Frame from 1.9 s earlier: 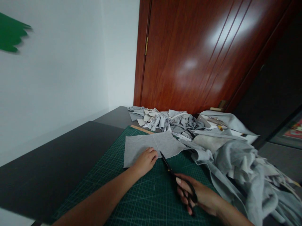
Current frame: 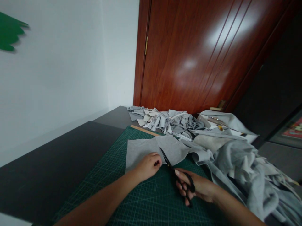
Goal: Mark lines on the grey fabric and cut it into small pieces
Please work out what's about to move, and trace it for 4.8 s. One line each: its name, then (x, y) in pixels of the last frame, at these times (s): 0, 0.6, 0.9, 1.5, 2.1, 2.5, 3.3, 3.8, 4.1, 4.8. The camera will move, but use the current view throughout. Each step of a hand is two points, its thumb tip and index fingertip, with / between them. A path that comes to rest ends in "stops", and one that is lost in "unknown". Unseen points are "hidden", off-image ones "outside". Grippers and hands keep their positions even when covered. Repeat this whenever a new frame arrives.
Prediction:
black scissors: (173, 171) (171, 169) (172, 168) (173, 168) (169, 162) (170, 161) (166, 155) (165, 154) (166, 154) (186, 155)
left hand: (158, 164)/(161, 167) (159, 164)/(162, 168) (159, 165)/(162, 168) (159, 165)/(162, 168) (160, 167)/(163, 169) (159, 166)/(163, 170) (160, 167)/(163, 170) (160, 167)/(163, 170) (161, 167)/(163, 169) (142, 147)/(144, 144)
right hand: (174, 170)/(175, 179) (171, 167)/(174, 174) (170, 168)/(170, 172) (172, 163)/(173, 172) (166, 159)/(169, 165) (164, 160)/(168, 165) (163, 149)/(169, 160) (161, 150)/(166, 158) (165, 150)/(168, 160) (188, 156)/(181, 154)

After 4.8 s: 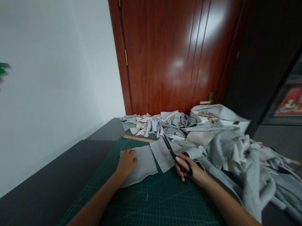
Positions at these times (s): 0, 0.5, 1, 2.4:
black scissors: (175, 158) (179, 153) (177, 156) (165, 162)
larger grey fabric rectangle: (139, 164) (135, 161) (137, 165) (94, 149)
smaller grey fabric rectangle: (162, 155) (164, 144) (136, 159) (92, 146)
left hand: (135, 157)/(137, 153) (163, 149)/(167, 149) (127, 188)/(134, 171) (141, 157)/(142, 152)
right hand: (176, 158)/(172, 157) (180, 155)/(176, 150) (177, 158)/(172, 153) (170, 178)/(167, 161)

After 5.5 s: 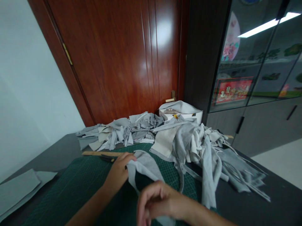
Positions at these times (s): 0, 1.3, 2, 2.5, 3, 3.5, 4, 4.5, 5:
black scissors: (111, 159) (111, 159) (111, 159) (117, 164) (113, 169) (102, 178) (96, 180) (136, 171) (154, 162)
long grey fabric strip: (144, 166) (128, 177) (147, 187) hidden hidden hidden hidden hidden hidden
grey fabric piece with seamed edges: hidden (172, 162) (181, 156) (172, 158) (169, 158) (132, 151) (129, 171) (125, 170) (130, 171)
left hand: (131, 167)/(137, 165) (116, 182)/(117, 166) (139, 184)/(139, 180) (125, 165)/(125, 159) (123, 181)/(121, 175) (115, 192)/(113, 194) (107, 179)/(109, 183) (148, 199)/(151, 198) (132, 179)/(135, 179)
right hand: (141, 202)/(141, 206) (178, 146)/(179, 149) (187, 144)/(186, 145) (174, 150)/(174, 152) (167, 156)/(168, 155) (142, 150)/(142, 149) (140, 182)/(135, 181) (139, 180)/(138, 175) (150, 167)/(150, 153)

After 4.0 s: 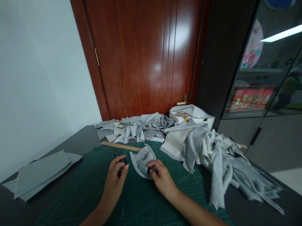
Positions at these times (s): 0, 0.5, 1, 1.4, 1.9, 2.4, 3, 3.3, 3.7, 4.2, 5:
black scissors: (120, 162) (156, 158) (169, 154) (163, 155) (160, 160) (158, 160) (159, 160) (159, 160) (157, 165) (155, 169) (153, 182)
grey fabric piece with seamed edges: (143, 161) (142, 159) (144, 161) (139, 175) (120, 169) (123, 169) (134, 172) (134, 169) (121, 167) (119, 165) (115, 165)
left hand: (127, 164)/(126, 168) (162, 185)/(164, 184) (146, 169)/(147, 170) (137, 169)/(141, 166) (127, 164)/(126, 159) (133, 178)/(143, 169) (146, 173)/(151, 175) (148, 187)/(153, 172) (131, 170)/(136, 161) (134, 170)/(138, 162) (131, 168)/(135, 159)
right hand: (152, 172)/(148, 170) (155, 168)/(152, 164) (164, 159)/(162, 149) (163, 158)/(158, 155) (160, 164)/(155, 161) (159, 166)/(155, 161) (160, 165)/(156, 161) (160, 164)/(156, 161) (157, 172)/(154, 166) (158, 184)/(153, 171) (158, 180)/(157, 187)

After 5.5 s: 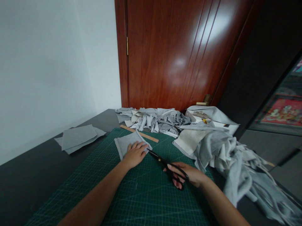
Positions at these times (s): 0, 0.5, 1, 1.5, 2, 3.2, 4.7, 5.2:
grey fabric piece with seamed edges: (132, 145) (131, 145) (131, 145) (136, 143) (136, 142) (138, 143) (135, 145) (135, 145)
left hand: (145, 152)/(148, 146) (143, 150)/(145, 149) (143, 147)/(145, 149) (147, 154)/(151, 150) (144, 153)/(146, 154) (145, 154)/(147, 155) (145, 153)/(142, 146) (145, 153)/(141, 145)

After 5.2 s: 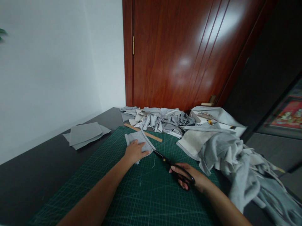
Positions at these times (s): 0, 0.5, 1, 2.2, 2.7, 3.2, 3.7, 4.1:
black scissors: (172, 165) (170, 164) (169, 163) (164, 157) stops
left hand: (149, 152)/(145, 144) (149, 153)/(150, 151) (148, 148)/(150, 150) (149, 151)/(151, 152) (149, 153)/(151, 154) stops
right hand: (171, 165)/(170, 173) (171, 164)/(168, 173) (170, 161)/(167, 172) (163, 155)/(162, 166) (164, 157)/(163, 168) stops

